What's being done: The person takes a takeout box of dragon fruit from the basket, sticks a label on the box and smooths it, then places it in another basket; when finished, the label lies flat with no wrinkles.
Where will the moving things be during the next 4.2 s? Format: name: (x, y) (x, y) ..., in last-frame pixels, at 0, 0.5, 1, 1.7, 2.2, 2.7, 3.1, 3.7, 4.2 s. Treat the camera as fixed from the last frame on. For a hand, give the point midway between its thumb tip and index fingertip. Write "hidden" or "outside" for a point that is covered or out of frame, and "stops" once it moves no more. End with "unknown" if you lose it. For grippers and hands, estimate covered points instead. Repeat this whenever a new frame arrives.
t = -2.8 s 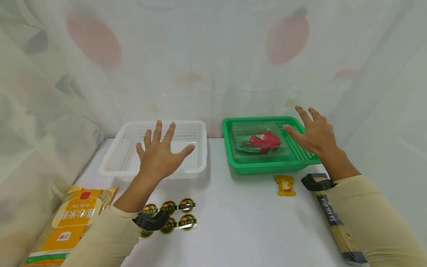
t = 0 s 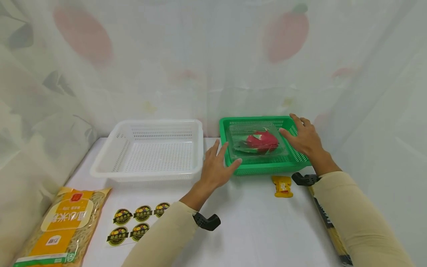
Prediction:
left hand: (229, 151) (233, 153) (236, 156) (236, 159) stops
right hand: (283, 122) (281, 122) (278, 125) (271, 132) (271, 136) (269, 136) (269, 136) (271, 133) (271, 130)

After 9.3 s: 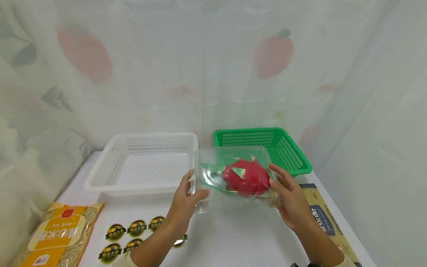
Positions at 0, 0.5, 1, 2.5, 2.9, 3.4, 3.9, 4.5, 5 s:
clear plastic box of dragon fruit: (235, 177) (232, 194) (228, 206) (230, 214) stops
left hand: (197, 179) (195, 196) (192, 209) (192, 217) (186, 214) (167, 211) (149, 207) (125, 207) (103, 212)
right hand: (267, 171) (263, 190) (259, 203) (255, 210) stops

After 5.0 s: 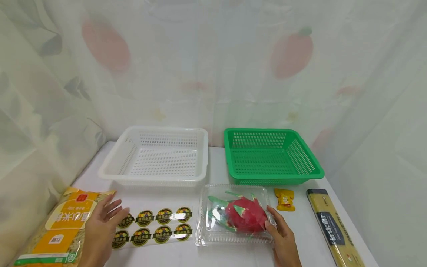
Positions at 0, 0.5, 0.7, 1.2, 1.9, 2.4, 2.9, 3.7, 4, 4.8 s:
sheet of round black and gold labels: (153, 226) (153, 226) (153, 226) (153, 226) (156, 226) (160, 225) (164, 225) (162, 223) stops
round black and gold label: (125, 220) (125, 220) (125, 220) (126, 220) (127, 219) (131, 216) (135, 215) (133, 211) stops
left hand: (114, 200) (106, 207) (106, 210) (107, 215) (112, 214) (115, 211) (124, 212) (121, 208) (120, 206) (119, 204)
right hand: (262, 214) (262, 214) (262, 213) (262, 213) (262, 215) (263, 214) (262, 214) (269, 207) (270, 196) (216, 175)

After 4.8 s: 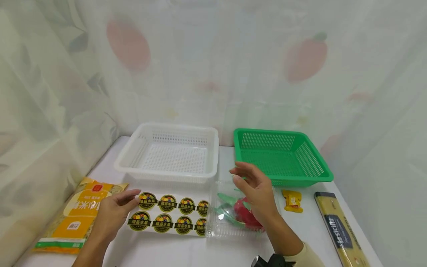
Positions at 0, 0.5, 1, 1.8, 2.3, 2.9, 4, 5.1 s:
sheet of round black and gold labels: (173, 214) (173, 213) (173, 213) (174, 212) (172, 212) (171, 212) (165, 215) (163, 216)
round black and gold label: (147, 200) (147, 200) (148, 199) (149, 198) (147, 198) (148, 197) (158, 194) (171, 192)
left hand: (134, 196) (134, 195) (135, 193) (136, 192) (134, 192) (132, 191) (123, 200) (123, 204)
right hand: (230, 172) (197, 164) (168, 165) (146, 180) (143, 191) (144, 191) (153, 187) (167, 184)

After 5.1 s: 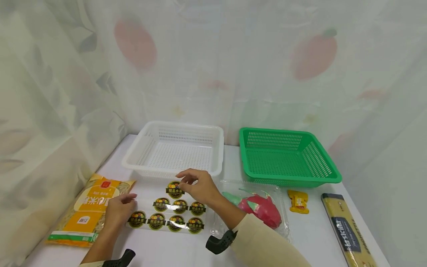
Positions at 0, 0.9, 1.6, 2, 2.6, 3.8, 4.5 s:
round black and gold label: (175, 190) (183, 191) (188, 193) (192, 193) (200, 192) (226, 189) (241, 191)
left hand: (130, 201) (146, 184) (176, 185) (184, 190) (193, 193) (218, 188) (233, 190)
right hand: (172, 182) (180, 184) (184, 185) (191, 184) (199, 183) (226, 188) (241, 189)

